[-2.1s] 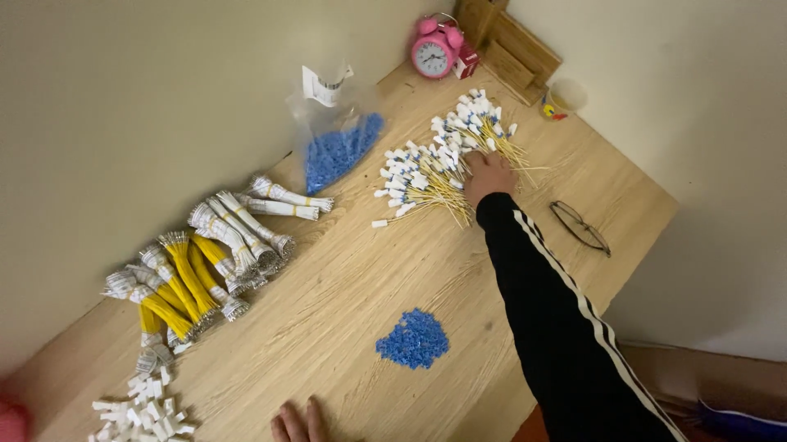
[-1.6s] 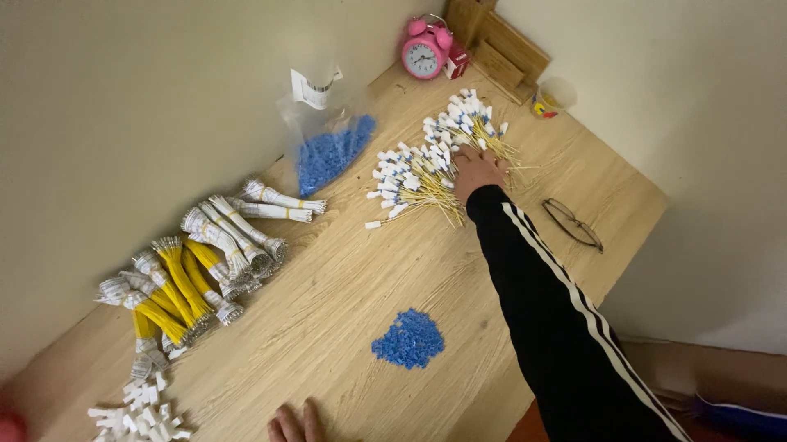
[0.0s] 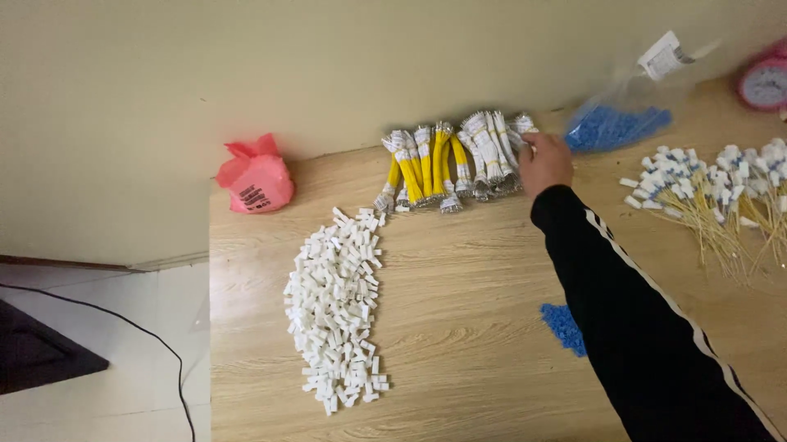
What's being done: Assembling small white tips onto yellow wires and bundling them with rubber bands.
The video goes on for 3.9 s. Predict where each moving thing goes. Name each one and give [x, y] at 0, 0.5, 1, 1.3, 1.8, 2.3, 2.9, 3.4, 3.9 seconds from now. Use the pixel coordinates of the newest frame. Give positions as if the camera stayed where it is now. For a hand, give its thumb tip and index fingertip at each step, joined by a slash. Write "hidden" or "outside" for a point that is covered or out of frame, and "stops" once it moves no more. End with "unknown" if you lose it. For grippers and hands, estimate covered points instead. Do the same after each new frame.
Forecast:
white wire bundle: [531, 141] [537, 145] [560, 143] [504, 229] [483, 316] [493, 337] [475, 329] [457, 343] [455, 324]
yellow rubber band: hidden hidden hidden [487, 204] [481, 302] [493, 320] [478, 317] hidden hidden
white paper wrapper: [524, 125] [527, 127] [545, 120] [478, 194] [485, 283] [496, 301] [484, 304] [457, 308] [455, 296]
right hand: [526, 150]/[525, 141] [552, 159]/[556, 154] [563, 152]/[569, 148] [525, 250]/[515, 254] [504, 315]/[501, 311] [505, 324]/[511, 329] [498, 339]/[500, 319] [503, 329]/[509, 337] [493, 340]/[495, 337]

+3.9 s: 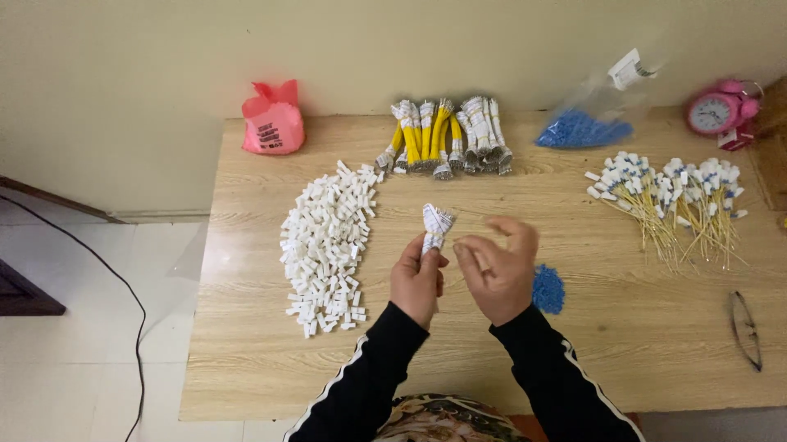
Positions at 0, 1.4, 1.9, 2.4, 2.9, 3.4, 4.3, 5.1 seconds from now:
white wire bundle: [432, 246] [412, 251] [449, 231] [446, 247] [458, 248] [432, 239] [457, 244] [454, 259]
yellow rubber band: hidden [427, 275] [469, 236] [454, 230] [465, 234] [436, 224] [462, 234] [456, 259]
white paper wrapper: [434, 227] [394, 224] [418, 219] [433, 296] hidden hidden hidden hidden
left hand: [433, 251]/[431, 234] [411, 249]/[411, 229] [441, 269]/[443, 270] [451, 252]/[455, 236] [462, 258]/[463, 239] [442, 245]/[435, 232] [460, 255]/[457, 235] [449, 269]/[456, 253]
right hand: [462, 244]/[464, 240] [485, 229]/[480, 211] [477, 240]/[478, 231] [484, 229]/[488, 223] [474, 238]/[476, 235] [524, 220]/[524, 231] [474, 236]/[478, 243] [506, 210]/[503, 206]

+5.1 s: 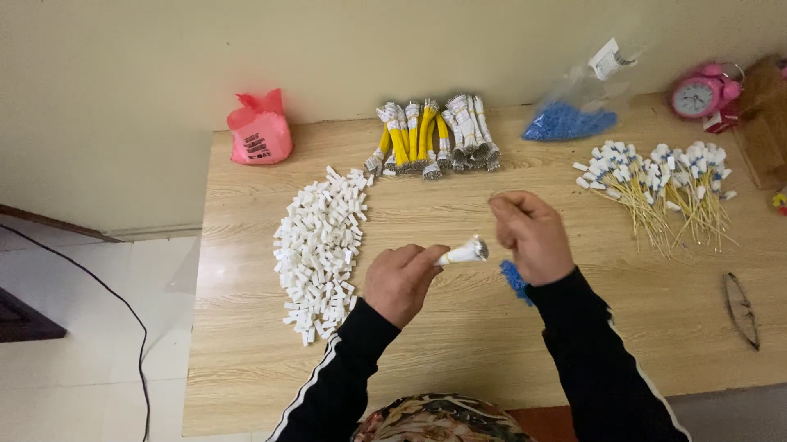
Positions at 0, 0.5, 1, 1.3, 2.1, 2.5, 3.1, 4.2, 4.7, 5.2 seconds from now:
white wire bundle: [445, 257] [422, 237] [441, 255] [416, 243] [437, 248] [445, 246] [449, 246] hidden hidden hidden
yellow rubber band: [448, 257] [427, 223] [449, 251] [418, 220] [444, 237] [515, 221] hidden hidden hidden hidden
left hand: [441, 267]/[447, 251] [424, 242]/[426, 227] [444, 268]/[448, 247] [415, 238]/[421, 225] [438, 252]/[440, 236] stops
right hand: [494, 204]/[491, 201] [446, 231]/[443, 227] [500, 204]/[498, 203] [444, 252]/[440, 256] [454, 247]/[451, 244] [518, 223]/[510, 231] [462, 251]/[455, 242] outside outside outside

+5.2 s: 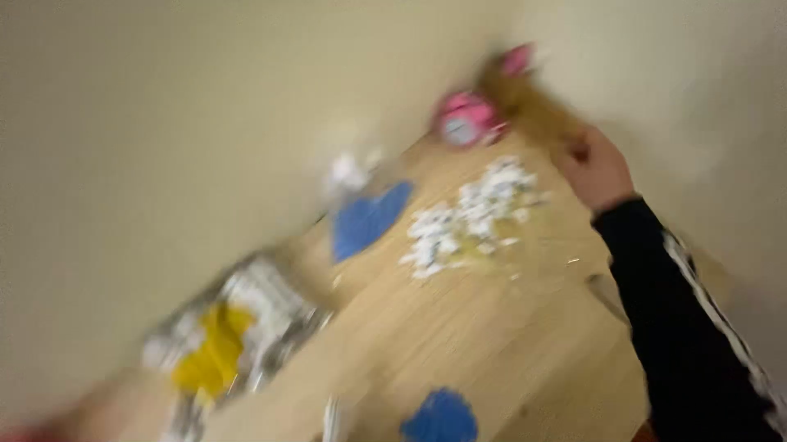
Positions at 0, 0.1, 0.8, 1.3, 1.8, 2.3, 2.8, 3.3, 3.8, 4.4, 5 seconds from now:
white wire bundle: hidden [347, 410] outside outside outside outside outside outside outside outside [435, 402]
pile of small blue pieces: [440, 419] [440, 419] [440, 419] [440, 419] [440, 419] [440, 419] [440, 419] [448, 414] [451, 344] [484, 356] [484, 356]
right hand: [555, 154]/[562, 148] [498, 227]/[495, 217] outside outside outside outside outside/[362, 438] outside [454, 388]/[440, 373] outside [431, 390]/[423, 361]

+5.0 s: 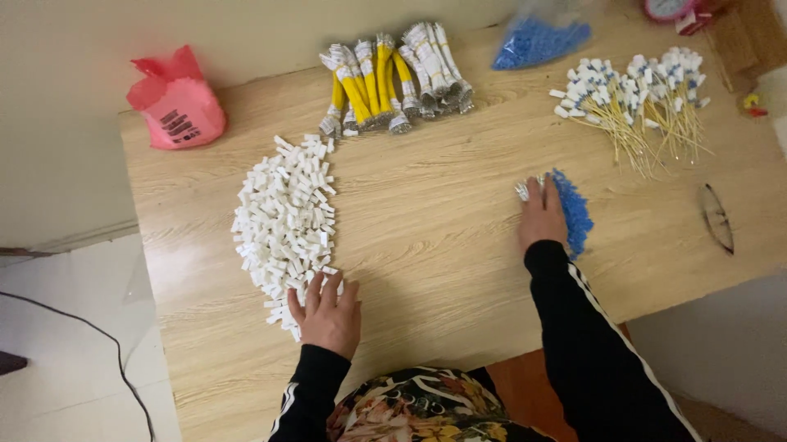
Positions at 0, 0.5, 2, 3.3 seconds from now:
white wire bundle: [535, 204] [519, 217] [527, 229] [527, 229]
few loose white wires: hidden hidden [545, 208] [445, 225]
left hand: [355, 304]/[355, 286] [332, 267]/[326, 250] [354, 174]/[347, 174] [375, 234]/[378, 226]
right hand: [526, 203]/[532, 179] [514, 213]/[528, 195] [546, 214]/[547, 209] [434, 230]/[433, 229]

